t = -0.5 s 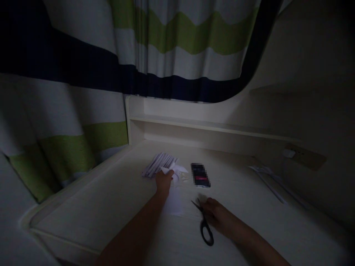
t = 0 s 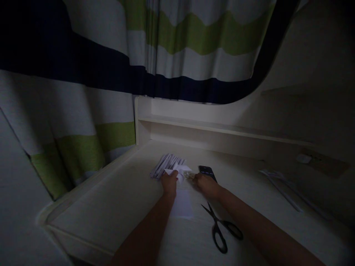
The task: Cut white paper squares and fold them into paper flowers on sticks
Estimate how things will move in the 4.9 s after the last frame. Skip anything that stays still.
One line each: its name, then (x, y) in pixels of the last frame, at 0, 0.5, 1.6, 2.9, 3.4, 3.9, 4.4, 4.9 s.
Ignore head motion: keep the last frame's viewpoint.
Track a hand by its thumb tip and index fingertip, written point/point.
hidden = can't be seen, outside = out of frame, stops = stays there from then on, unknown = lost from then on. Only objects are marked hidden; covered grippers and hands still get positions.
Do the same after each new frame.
white folded paper flower: (178, 172) (185, 175) (218, 199) (219, 201) (218, 201) (220, 202) (220, 202) (222, 201)
left hand: (177, 172)/(177, 174) (185, 174)/(183, 175) (216, 200)/(213, 205) (217, 198)/(214, 205) (216, 200)/(213, 206) (219, 202)/(218, 205) (220, 203)/(219, 204) (219, 203)/(219, 202)
right hand: (197, 183)/(195, 186) (207, 187)/(200, 184) (230, 205)/(224, 202) (227, 204)/(225, 207) (226, 204)/(225, 209) (227, 206)/(225, 210) (227, 204)/(224, 210) (225, 200)/(225, 206)

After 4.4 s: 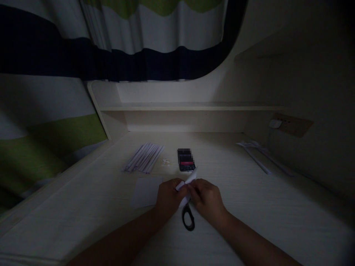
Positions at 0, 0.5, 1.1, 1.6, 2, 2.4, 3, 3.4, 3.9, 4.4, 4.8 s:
white folded paper flower: (186, 185) (189, 183) (184, 181) (186, 183) (187, 183) (186, 183) (184, 181) (183, 181) (184, 183) (187, 181) (200, 171)
left hand: (186, 186)/(187, 187) (185, 186)/(187, 185) (183, 181)/(180, 188) (184, 183)/(183, 189) (185, 185)/(186, 186) (185, 186)/(187, 187) (183, 182)/(182, 188) (184, 181)/(182, 187) (185, 184)/(182, 191) (183, 178)/(185, 182) (152, 167)/(153, 164)
right hand: (191, 186)/(190, 192) (189, 182)/(190, 188) (193, 186)/(189, 183) (192, 185)/(190, 190) (189, 182)/(190, 190) (195, 193)/(189, 192) (191, 185)/(190, 183) (193, 182)/(191, 182) (191, 185)/(188, 183) (195, 182)/(192, 180) (204, 171)/(204, 172)

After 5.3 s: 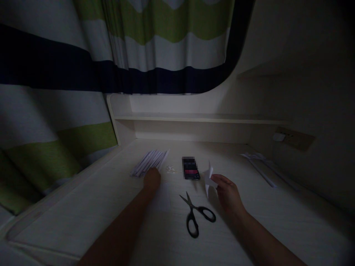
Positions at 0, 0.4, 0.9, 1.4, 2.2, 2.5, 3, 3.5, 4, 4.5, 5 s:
white folded paper flower: (209, 180) (208, 180) (203, 183) (210, 178) (206, 181) (206, 179) (205, 180) (206, 179) (205, 182) (208, 182) (205, 185)
white paper stick: hidden (160, 162) (176, 170) (176, 172) (175, 191) (176, 196) (177, 202) (178, 202) (180, 200) (184, 197) (181, 200)
left hand: (157, 173)/(159, 173) (175, 171)/(177, 175) (181, 175)/(182, 175) (181, 175)/(183, 171) (179, 172)/(185, 179) (186, 179)/(185, 177) (188, 180)/(194, 180) (191, 184)/(198, 183) (191, 186)/(197, 180) (194, 189)/(198, 183) (195, 190)/(201, 190)
right hand: (212, 178)/(212, 177) (211, 182)/(213, 179) (206, 187)/(205, 186) (212, 181)/(214, 178) (210, 183)/(210, 181) (209, 185)/(210, 183) (206, 186)/(207, 186) (207, 185)/(208, 186) (211, 189)/(207, 188) stops

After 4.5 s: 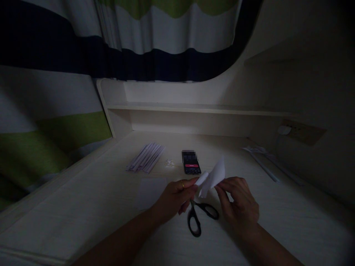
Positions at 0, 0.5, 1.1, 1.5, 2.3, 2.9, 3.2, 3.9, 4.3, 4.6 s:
white folded paper flower: (214, 179) (210, 182) (208, 183) (199, 173) (200, 177) (207, 179) (207, 180) (175, 157) (169, 155) (183, 146)
white paper stick: (186, 195) (183, 199) (180, 205) (177, 209) (180, 216) (182, 218) (184, 219) (180, 208) (184, 195) (195, 167)
left hand: (197, 188)/(201, 179) (199, 189)/(205, 187) (200, 189)/(203, 198) (192, 181)/(190, 193) (196, 186)/(200, 187) (201, 188)/(205, 185) (201, 189)/(204, 198) (176, 167)/(177, 168) (174, 167)/(175, 167) (177, 173)/(179, 167)
right hand: (218, 187)/(215, 187) (216, 188)/(214, 188) (214, 187)/(212, 190) (225, 180)/(224, 175) (216, 185)/(212, 178) (213, 182)/(212, 186) (213, 183)/(212, 187) (196, 192)/(198, 206) (180, 207)/(184, 208) (202, 179)/(201, 186)

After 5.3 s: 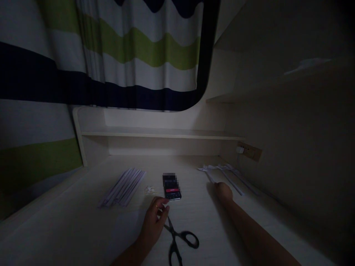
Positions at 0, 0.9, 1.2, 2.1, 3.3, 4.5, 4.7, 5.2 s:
white paper square: (123, 238) (123, 238) (123, 238) (123, 238) (123, 238) (123, 237) (125, 235) (133, 220)
left hand: (169, 208)/(170, 204) (169, 208)/(171, 205) (169, 208)/(170, 205) (134, 195)/(135, 189) (141, 228)/(145, 210) (139, 218)/(141, 210) (137, 209)/(138, 204) (137, 195)/(136, 192)
right hand: (215, 185)/(218, 183) (220, 187)/(222, 187) (222, 186)/(222, 187) (211, 187)/(209, 185) (189, 210)/(184, 211) (188, 211)/(184, 211) (188, 211)/(183, 212) (184, 210)/(186, 218)

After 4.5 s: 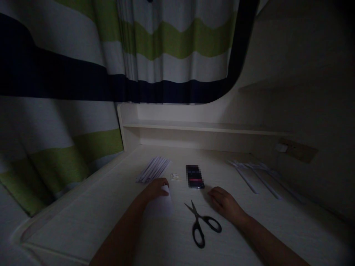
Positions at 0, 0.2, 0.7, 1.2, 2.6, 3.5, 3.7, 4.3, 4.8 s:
white paper square: (160, 202) (161, 200) (167, 191) (187, 192) (203, 186) (202, 190) (203, 187) (199, 188) (176, 175)
left hand: (167, 194)/(169, 189) (166, 187)/(166, 184) (166, 176)/(165, 174) (180, 182)/(177, 177) (188, 182)/(195, 181) (195, 193)/(196, 195) (194, 190)/(196, 192) (199, 199)/(197, 205) (184, 184)/(182, 186)
right hand: (212, 197)/(208, 197) (212, 197)/(207, 197) (208, 196)/(209, 202) (203, 193)/(203, 202) (211, 188)/(214, 193) (213, 187)/(217, 197) (214, 186)/(216, 195) (217, 184)/(215, 193) (210, 222)/(206, 221)

